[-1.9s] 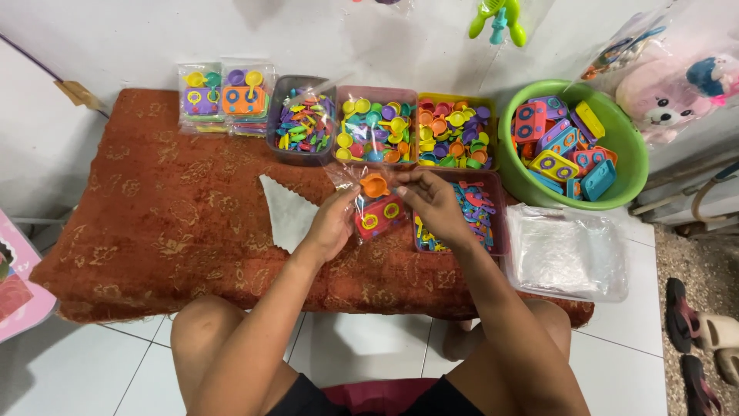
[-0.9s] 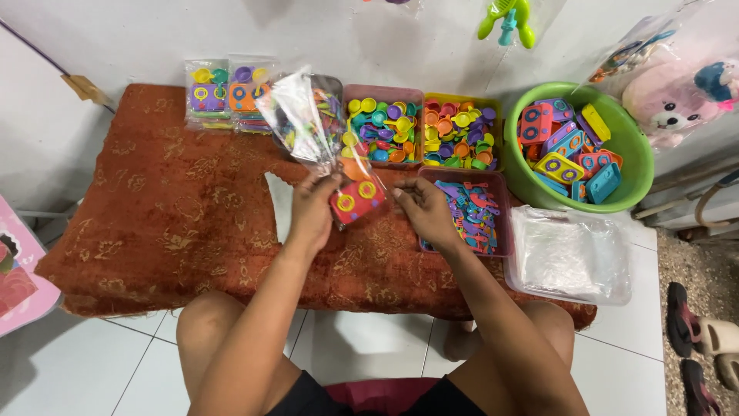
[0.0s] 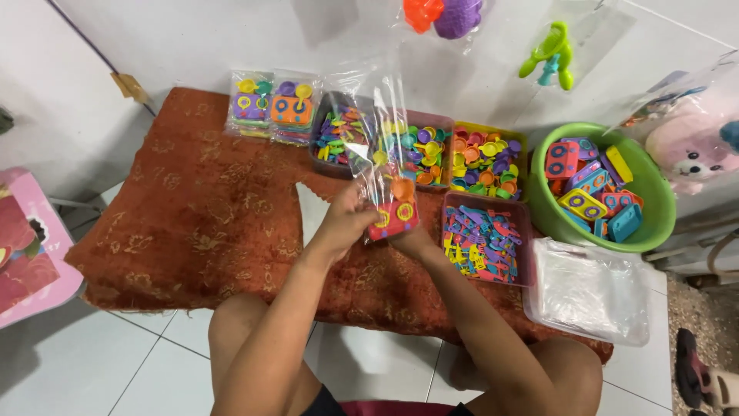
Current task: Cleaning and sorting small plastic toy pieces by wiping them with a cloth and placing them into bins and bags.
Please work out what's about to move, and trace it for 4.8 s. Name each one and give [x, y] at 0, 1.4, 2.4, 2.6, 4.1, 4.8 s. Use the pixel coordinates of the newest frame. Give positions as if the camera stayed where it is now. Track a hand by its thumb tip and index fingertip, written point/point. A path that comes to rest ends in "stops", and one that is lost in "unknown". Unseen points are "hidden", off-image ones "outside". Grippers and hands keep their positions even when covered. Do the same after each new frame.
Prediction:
clear plastic bag with toy kitchen set: [387, 183] [453, 260] [451, 261] [451, 258] [437, 241] [433, 228]
yellow toy frying pan: hidden [492, 198] [471, 225] [457, 243] [436, 246] [425, 235]
left hand: [383, 221]/[379, 173] [419, 291]/[445, 260] [432, 291]/[448, 251] [430, 286]/[444, 246] [428, 268]/[440, 245] [425, 261]/[431, 231]
right hand: [408, 239]/[407, 229] [482, 206]/[491, 190] [481, 207]/[485, 208] [488, 201]/[505, 176] [442, 236]/[443, 230] [444, 229]/[447, 204]

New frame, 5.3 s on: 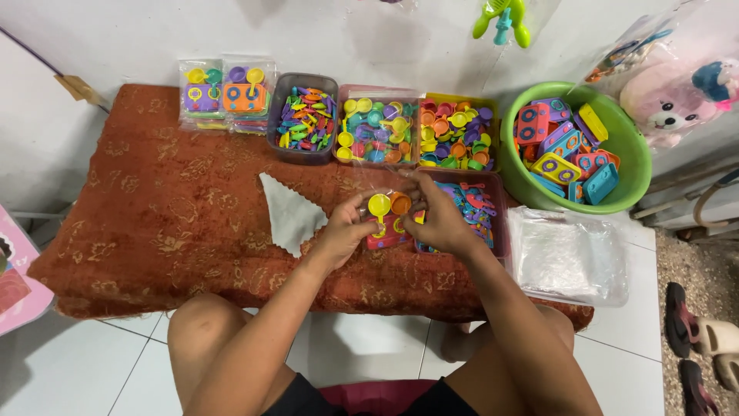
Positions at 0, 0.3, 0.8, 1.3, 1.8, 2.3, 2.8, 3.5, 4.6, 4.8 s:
yellow toy frying pan: [379, 207] [374, 207] [368, 217] [365, 215] [367, 216] [370, 212] [373, 213] [369, 203] stops
left hand: [386, 233]/[384, 191] [381, 229]/[382, 191] [381, 199]/[379, 196] [378, 195]/[377, 194] [378, 198]/[379, 196] [371, 192]/[374, 186] [372, 190]/[379, 185] [360, 186]/[357, 175] [359, 190]/[362, 184] [357, 189]/[356, 187]
right hand: [403, 220]/[400, 175] [403, 221]/[397, 178] [390, 227]/[386, 186] [398, 218]/[391, 185] [398, 206]/[397, 194] [403, 189]/[401, 183] [412, 184]/[408, 178] [413, 184]/[416, 177] [410, 187]/[408, 182] [407, 192]/[405, 188]

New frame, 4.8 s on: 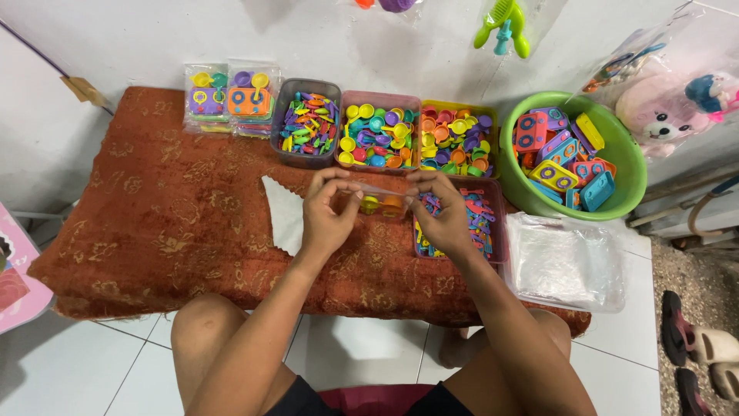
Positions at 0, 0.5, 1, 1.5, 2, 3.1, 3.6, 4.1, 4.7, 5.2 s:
clear plastic bag with toy kitchen set: [382, 201] [394, 220] [385, 201] [384, 186] [179, 82] [170, 74] [199, 69] stops
yellow toy frying pan: [369, 203] [380, 209] [374, 193] [370, 180] [150, 74] hidden [190, 59] stops
purple and grey wiping cloth: [284, 215] [284, 215] [284, 215] [284, 215] [284, 215] [284, 215] [284, 215] [274, 191] [380, 200] [376, 200]
left hand: [358, 192]/[357, 190] [389, 225]/[379, 188] [382, 209]/[374, 191] [374, 209]/[365, 189] [168, 114]/[154, 89] [158, 78]/[155, 53] [214, 93]/[201, 67] [283, 209]/[290, 200] [362, 184]/[387, 183] [365, 185]/[383, 182]
right hand: [407, 196]/[406, 192] [420, 194]/[421, 187] [399, 219]/[411, 177] [396, 215]/[408, 177] [463, 190]/[477, 140] [441, 193]/[450, 148] [444, 192]/[453, 148] [403, 203]/[410, 168] [409, 190]/[406, 185] [493, 141]/[490, 135]

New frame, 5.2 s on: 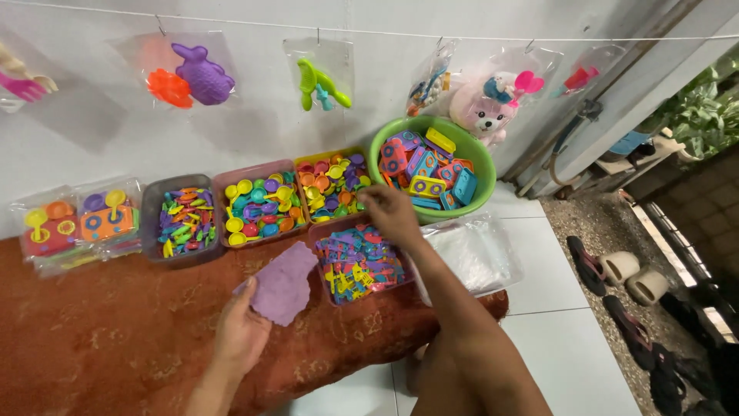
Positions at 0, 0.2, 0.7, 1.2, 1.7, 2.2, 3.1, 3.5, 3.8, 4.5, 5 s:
purple and grey wiping cloth: [283, 284] [266, 289] [256, 298] [256, 299] [254, 301] [264, 302] [284, 268] [278, 275] [325, 253] [314, 258] [319, 251]
red toy stove with blue burners: hidden hidden hidden hidden hidden [473, 171] [281, 311] [285, 302] [309, 273] [291, 278] [311, 282]
blue toy stove: [464, 186] [464, 186] [442, 166] [450, 160] [440, 187] stops
left hand: [250, 284]/[270, 274] [234, 295]/[250, 282] [220, 300]/[242, 281] [213, 305]/[238, 284] [209, 306]/[235, 288] [223, 306]/[248, 284] [271, 286]/[277, 281] [281, 278]/[274, 287] [294, 280]/[255, 253] [305, 293]/[279, 247] [329, 302]/[304, 256]
right hand: [361, 200]/[359, 194] [432, 174]/[435, 165] [444, 171]/[454, 153] [475, 152]/[464, 156] [461, 181]/[477, 159] [481, 171]/[482, 158] [278, 309]/[270, 287] [288, 303]/[293, 295] [313, 275]/[317, 261] [310, 282]/[290, 279] [327, 264]/[327, 257]

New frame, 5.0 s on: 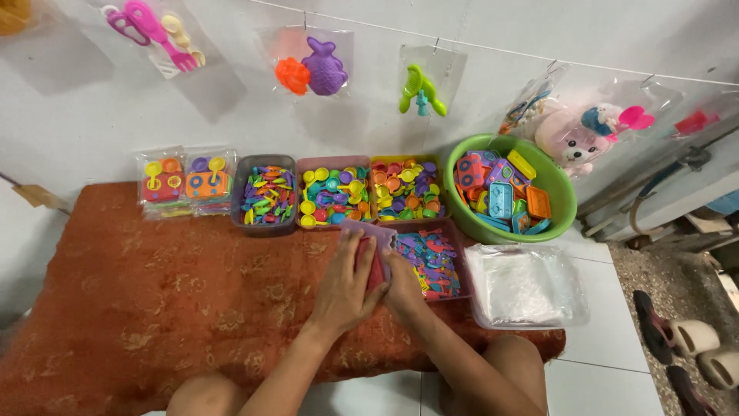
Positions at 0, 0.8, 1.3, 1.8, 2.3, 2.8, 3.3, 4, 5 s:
purple and grey wiping cloth: [374, 239] [347, 244] [345, 244] [341, 253] [346, 250] [352, 244] [332, 254] [350, 243] [354, 243]
red toy stove with blue burners: [372, 263] [333, 264] [330, 264] [335, 267] [341, 270] [344, 268] [314, 259] [327, 260] [330, 265]
left hand: [389, 283]/[375, 238] [321, 245]/[339, 250] [311, 254]/[343, 266] [314, 255]/[325, 239] [334, 251]/[347, 248] [336, 247]/[357, 258] [293, 241]/[321, 250] [298, 241]/[327, 242] [306, 245]/[326, 257]
right hand: [386, 250]/[384, 245] [354, 275]/[342, 275] [349, 284]/[346, 266] [343, 294]/[337, 278] [356, 272]/[347, 257] [363, 268]/[352, 267] [339, 286]/[333, 290] [352, 267]/[345, 271] [354, 265]/[351, 285]

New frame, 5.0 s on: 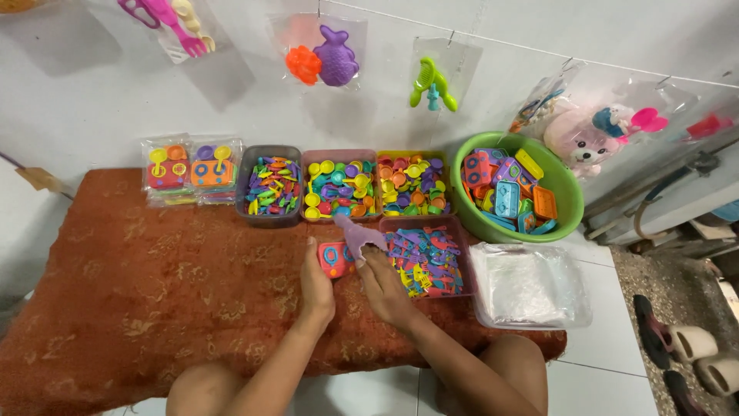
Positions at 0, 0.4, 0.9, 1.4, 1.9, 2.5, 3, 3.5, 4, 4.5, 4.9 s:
purple and grey wiping cloth: [360, 237] [347, 243] [357, 244] [353, 257] [345, 243] [360, 242] [356, 244] [361, 242] [368, 254] [372, 237] [390, 238]
red toy stove with blue burners: [335, 259] [338, 265] [333, 258] [326, 249] [324, 246] [321, 247] [328, 251] [329, 246] [331, 241] [377, 272] [373, 257]
left hand: [312, 238]/[331, 251] [336, 247]/[347, 255] [339, 251]/[345, 239] [304, 226]/[335, 228] [305, 224]/[328, 225] [294, 224]/[325, 219] [319, 228]/[351, 219] [325, 236]/[362, 218] [348, 249]/[351, 214] [380, 271]/[365, 227] [392, 265]/[363, 224]
right hand: [360, 259]/[356, 279] [352, 272]/[340, 271] [354, 283]/[350, 275] [340, 292]/[345, 294] [343, 282]/[338, 268] [354, 283]/[342, 262] [351, 293]/[337, 266] [354, 307]/[349, 265] [359, 300]/[363, 247] [376, 305]/[373, 237] [380, 251]/[386, 232]

